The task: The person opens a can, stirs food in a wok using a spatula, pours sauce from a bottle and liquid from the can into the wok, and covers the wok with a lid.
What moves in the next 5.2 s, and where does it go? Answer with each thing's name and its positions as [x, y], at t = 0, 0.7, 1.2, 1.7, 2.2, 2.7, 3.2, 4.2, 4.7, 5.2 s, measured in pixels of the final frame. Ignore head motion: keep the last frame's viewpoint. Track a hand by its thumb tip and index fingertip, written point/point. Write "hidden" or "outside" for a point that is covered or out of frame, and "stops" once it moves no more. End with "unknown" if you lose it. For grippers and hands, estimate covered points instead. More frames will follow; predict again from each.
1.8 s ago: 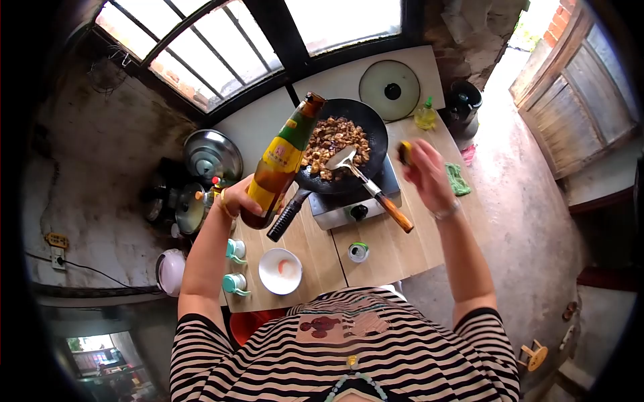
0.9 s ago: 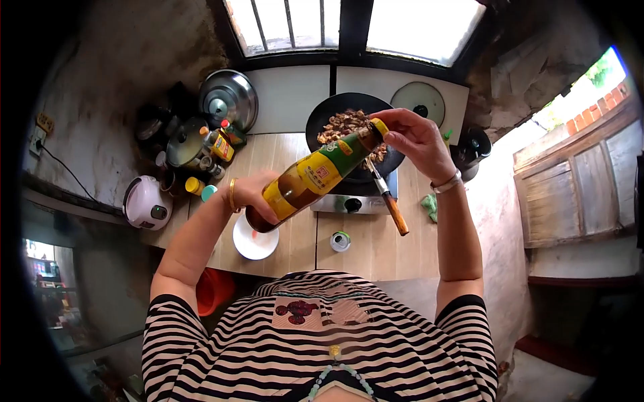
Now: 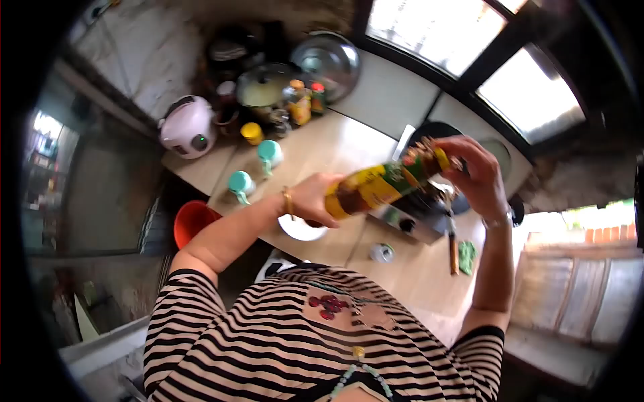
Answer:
sauce bottle with yellow and green label: [382, 185] [189, 57] [187, 71] [192, 87] [197, 89] [187, 76] [194, 82] stops
yellow bottle cap: [442, 159] [185, 31] [180, 54] [180, 74] [189, 78] [184, 69] stops
green cloth: [466, 257] [466, 257] [466, 257] [466, 257] [466, 257] [466, 257] [464, 254] [452, 285] [472, 278] [473, 256]
left hand: [338, 227]/[354, 192] [199, 78]/[192, 69] [199, 79]/[185, 85] [200, 91]/[193, 99] [205, 93]/[202, 98] [206, 79]/[202, 81] [267, 165]/[269, 156] [473, 274]/[475, 294] [487, 275]/[485, 301] [456, 277]/[453, 289]
right hand: [440, 170]/[438, 147] [315, 97]/[316, 76] [323, 121]/[332, 107] [331, 133]/[340, 121] [339, 137]/[349, 124] [493, 202]/[485, 192] [463, 268]/[473, 260] [469, 305]/[475, 297] [481, 295]/[485, 292] [482, 264]/[487, 262]

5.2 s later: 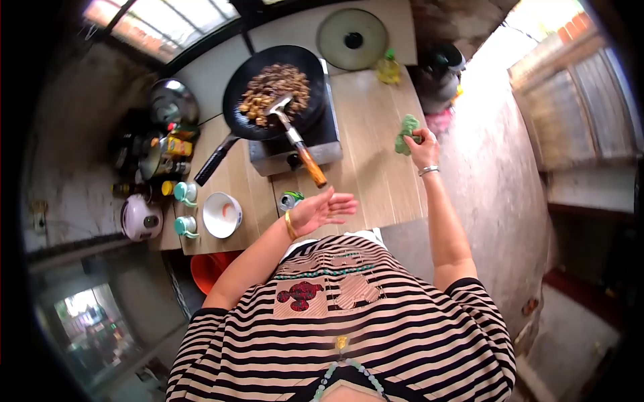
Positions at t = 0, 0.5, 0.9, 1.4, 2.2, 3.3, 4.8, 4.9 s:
green cloth: [408, 135] [374, 126] stops
metal spatula with wooden handle: [293, 136] [284, 123] [325, 52] [283, 61] [257, 98] [261, 115] [274, 75] [288, 61]
left hand: [329, 186]/[352, 198] [237, 247]/[242, 245] [252, 285]/[254, 286] [245, 272]/[246, 270] [213, 235]/[214, 229] [211, 173]/[209, 164] [210, 177]/[202, 164] [209, 177]/[202, 164]
right hand: [406, 138]/[414, 132] [295, 162]/[287, 158] [319, 28]/[324, 35] [278, 53]/[274, 50] [255, 115]/[244, 114] [259, 152]/[245, 143] [265, 73]/[262, 69] [285, 56]/[282, 53]

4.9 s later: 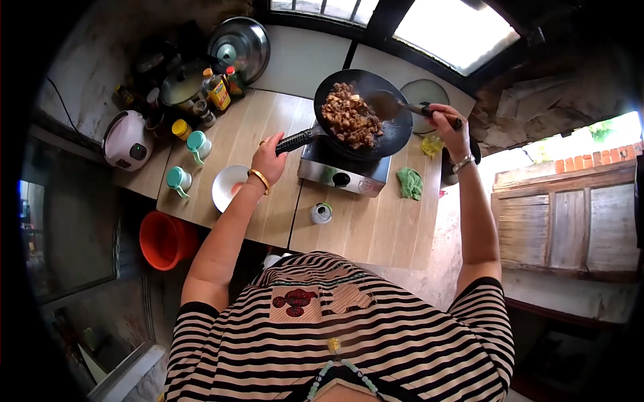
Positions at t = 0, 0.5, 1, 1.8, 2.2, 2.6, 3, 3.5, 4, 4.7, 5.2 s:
metal spatula with wooden handle: [413, 109] [374, 93] [387, 159] [410, 130] [410, 113] [428, 125] [398, 121] [371, 129] [390, 100] [410, 118] [402, 125]
right hand: [435, 113]/[430, 108] [391, 99]/[383, 92] [399, 191]/[391, 180] [418, 138]/[419, 135] [427, 101]/[422, 106] [437, 104]/[439, 115] [430, 106]/[418, 114] [391, 117]/[384, 121] [426, 100]/[414, 100] [431, 94]/[425, 102] [417, 113]/[412, 117]

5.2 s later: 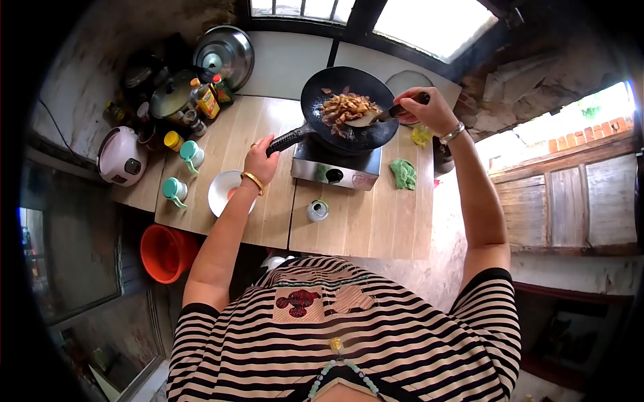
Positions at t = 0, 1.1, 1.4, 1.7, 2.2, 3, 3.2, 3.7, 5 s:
metal spatula with wooden handle: [387, 114] [400, 94] [362, 99] [380, 115] [376, 125] [378, 141] [381, 134] [409, 153] [416, 188]
green and silver can: [317, 210] [317, 210] [317, 210] [317, 210] [319, 208] [309, 216] [317, 214] [362, 178] [340, 89]
left hand: [276, 152]/[273, 135] [276, 152]/[270, 132] [270, 175]/[250, 151] [306, 221]/[289, 190] [328, 219]/[312, 195] [321, 229]/[306, 204] [328, 230]/[315, 198] [346, 189]/[355, 159] [348, 87]/[337, 92]
right hand: [401, 101]/[396, 105] [417, 102]/[413, 94] [380, 119]/[373, 120] [409, 148]/[403, 148] [400, 156]/[394, 156] [392, 176]/[393, 152] [394, 161]/[397, 141] [418, 182]/[420, 165] [422, 224]/[429, 206]

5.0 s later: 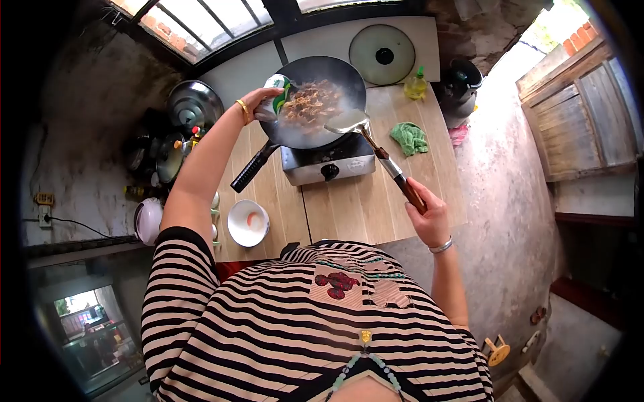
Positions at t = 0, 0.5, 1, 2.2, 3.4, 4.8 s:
metal spatula with wooden handle: [388, 164] [386, 169] [391, 178] [380, 184] [373, 177] [394, 164]
green and silver can: [273, 97] [264, 128] [313, 101] [290, 121] [285, 77] [293, 100]
left hand: [283, 90]/[281, 96] [275, 119]/[271, 128] [324, 95]/[316, 102] [301, 117]/[287, 125] [292, 81]/[275, 74] [292, 111]/[285, 87]
right hand: [411, 203]/[412, 179] [411, 205]/[410, 182] [414, 216]/[416, 194] [407, 220]/[406, 198] [397, 214]/[396, 192] [409, 202]/[413, 180]

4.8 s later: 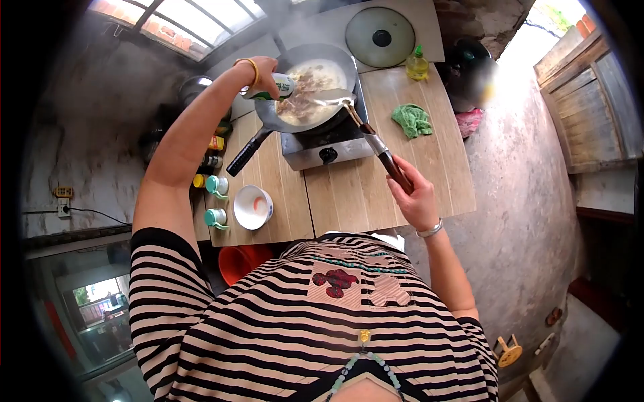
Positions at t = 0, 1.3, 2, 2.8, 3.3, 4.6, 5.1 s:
metal spatula with wooden handle: [373, 142] [339, 112] [342, 102] [372, 122] [378, 114] [348, 204] [354, 197]
green and silver can: [270, 86] [258, 89] [263, 83] [271, 87] [283, 81] [273, 86] [275, 71]
left hand: [274, 97]/[270, 75] [265, 95]/[257, 81] [271, 90]/[261, 77] [278, 92]/[269, 81] [289, 84]/[281, 79] [279, 93]/[266, 80] [279, 80]/[269, 69]
right hand: [391, 183]/[395, 159] [372, 134]/[360, 118] [365, 124]/[359, 108] [394, 156]/[397, 139] [397, 153]/[400, 135] [377, 215]/[372, 204] [401, 145]/[397, 131]

